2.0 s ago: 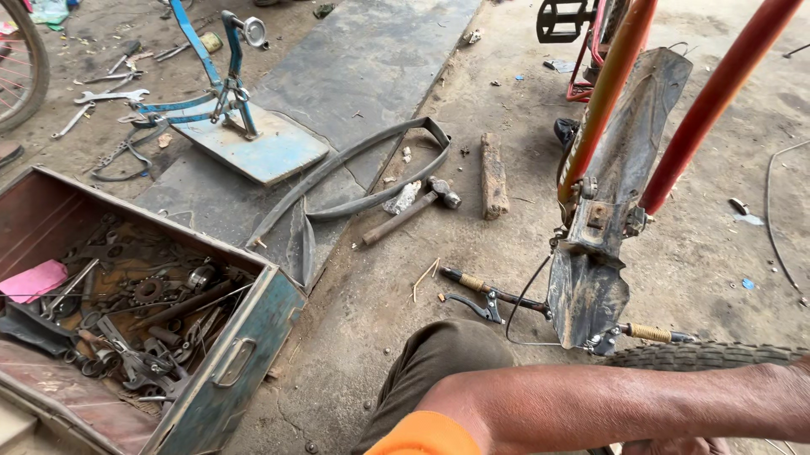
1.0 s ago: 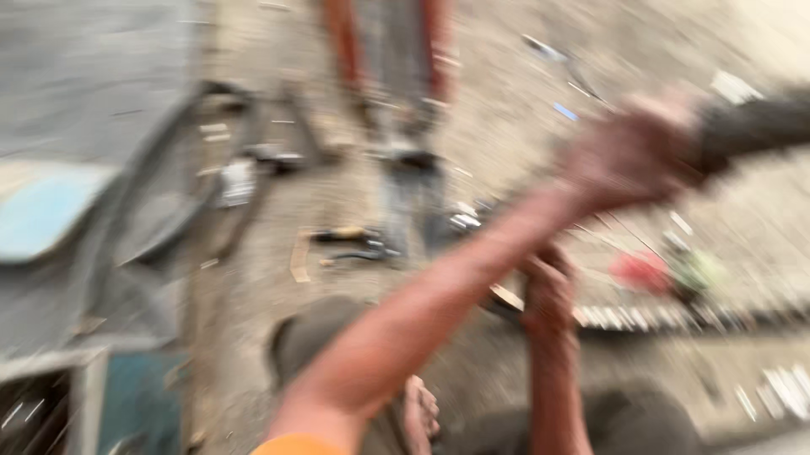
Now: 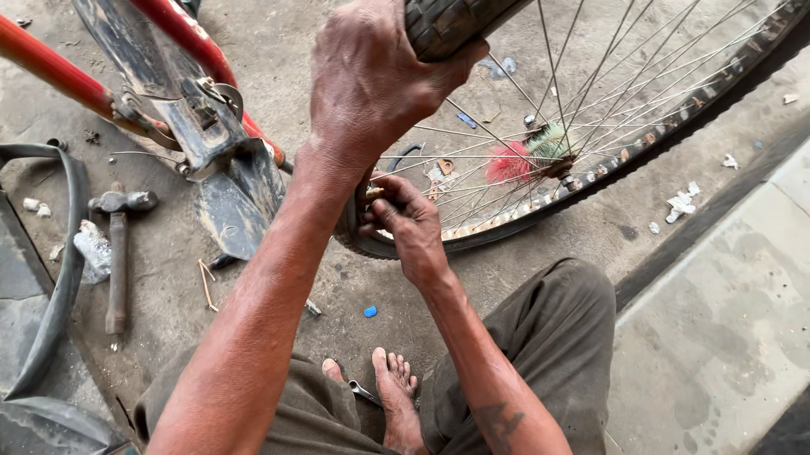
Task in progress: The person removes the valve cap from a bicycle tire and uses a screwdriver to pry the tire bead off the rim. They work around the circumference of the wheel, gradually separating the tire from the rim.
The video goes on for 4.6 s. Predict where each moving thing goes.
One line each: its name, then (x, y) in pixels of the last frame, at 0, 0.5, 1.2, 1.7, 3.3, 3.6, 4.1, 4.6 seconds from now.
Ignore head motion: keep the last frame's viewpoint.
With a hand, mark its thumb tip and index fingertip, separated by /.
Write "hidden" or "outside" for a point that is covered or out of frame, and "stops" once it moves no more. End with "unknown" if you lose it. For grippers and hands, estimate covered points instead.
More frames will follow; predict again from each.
bicycle wheel with knobby tire: (557, 133) (535, 124) (520, 117) (521, 116) hidden (531, 69) (563, 72) (577, 68)
small brass valve piece: (375, 192) (361, 190) (362, 188) (367, 181) (410, 181) (430, 121) outside outside
left hand: (483, 53)/(427, 14) (471, 42)/(410, 8) (475, 33)/(424, 27) (473, 30)/(435, 27) unknown
right hand: (377, 192)/(369, 182) (370, 188)/(362, 186) (372, 188)/(366, 178) (383, 180)/(377, 170) (428, 183)/(425, 171) (515, 96)/(510, 78) outside outside

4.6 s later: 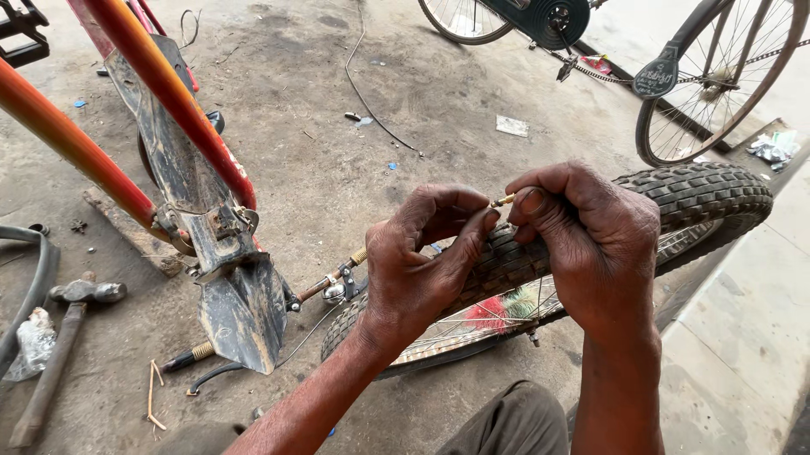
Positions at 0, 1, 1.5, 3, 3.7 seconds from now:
left hand: (491, 222)/(479, 202) (506, 227)/(506, 194) (502, 226)/(492, 203) (506, 225)/(496, 201) (498, 221)/(493, 197)
right hand: (526, 192)/(519, 191) (529, 199)/(527, 199) (537, 191)/(527, 200) (532, 189)/(528, 212) (546, 187)/(534, 180)

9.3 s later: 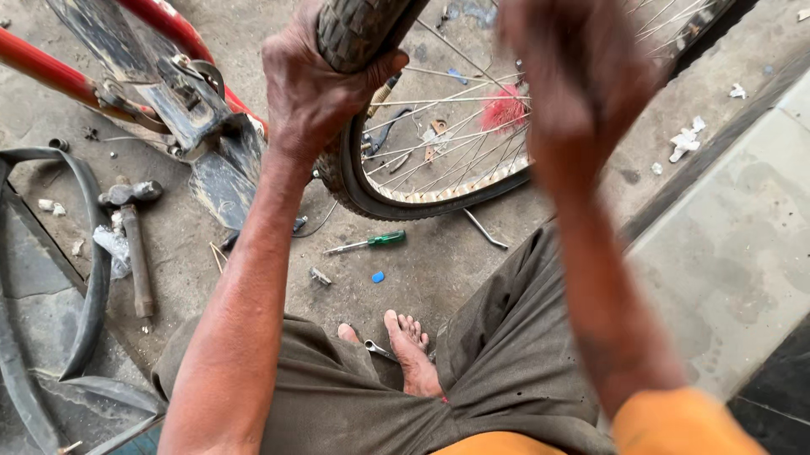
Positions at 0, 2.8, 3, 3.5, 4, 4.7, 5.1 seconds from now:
bicycle wheel with knobby tire: (513, 88) outside outside outside outside (567, 3) outside
metal tire lever: (483, 231) hidden outside outside outside outside outside
left hand: (401, 60)/(350, 12) outside outside outside outside outside outside

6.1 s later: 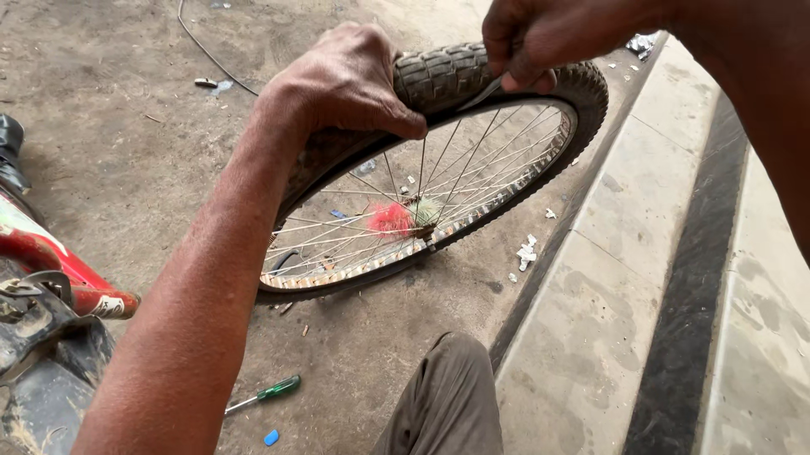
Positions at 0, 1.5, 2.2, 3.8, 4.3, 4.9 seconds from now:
bicycle wheel with knobby tire: (420, 190) (403, 201) (401, 220) hidden hidden (409, 176)
metal tire lever: (485, 94) hidden (430, 152) hidden hidden (477, 65)
left hand: (406, 124)/(385, 97) (397, 110)/(371, 75) (374, 155)/(353, 113) unknown
right hand: (514, 83)/(514, 70) (472, 126)/(447, 72) (417, 163)/(439, 123) unknown

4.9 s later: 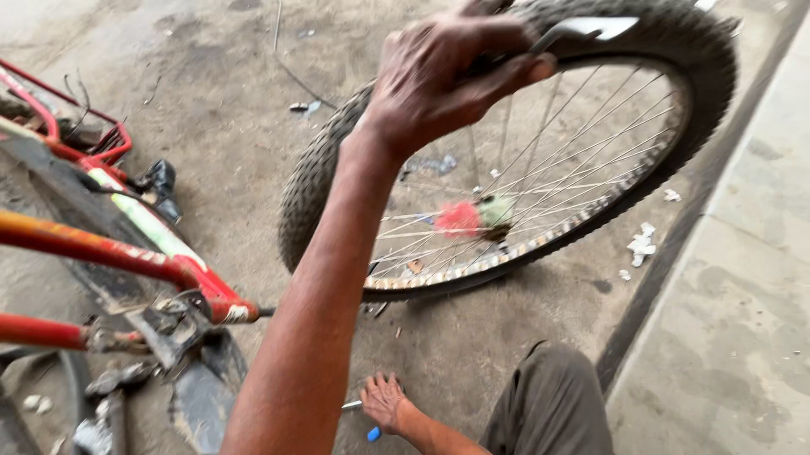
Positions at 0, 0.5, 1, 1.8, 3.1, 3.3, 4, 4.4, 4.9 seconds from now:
bicycle wheel with knobby tire: (500, 171) (491, 188) (507, 213) (508, 218) (481, 194) (483, 192) (495, 206) (509, 217) (589, 263)
metal tire lever: (576, 29) (546, 34) (579, 67) (596, 83) (577, 19) (589, 16) (556, 50) (552, 77) (609, 80)
green-handled screwdriver: (361, 403) (464, 364) (697, 276) (760, 112) (695, 71) (656, 90) (604, 151) (573, 170) (567, 189)
left hand: (544, 71)/(519, 63) (530, 74)/(513, 55) (567, 106)/(550, 78) (573, 117)/(560, 87) (537, 69)/(537, 56) (549, 72)/(536, 64) (546, 80)/(540, 59) (542, 108)/(543, 101) (608, 103)/(623, 42)
right hand: (373, 407)/(364, 384) (544, 297)/(526, 283) (734, 293)/(668, 273) (778, 137)/(762, 102) (658, 106)/(637, 76) (663, 132)/(651, 102) (589, 193)/(616, 148) (533, 183)/(552, 161) (526, 197)/(535, 192)

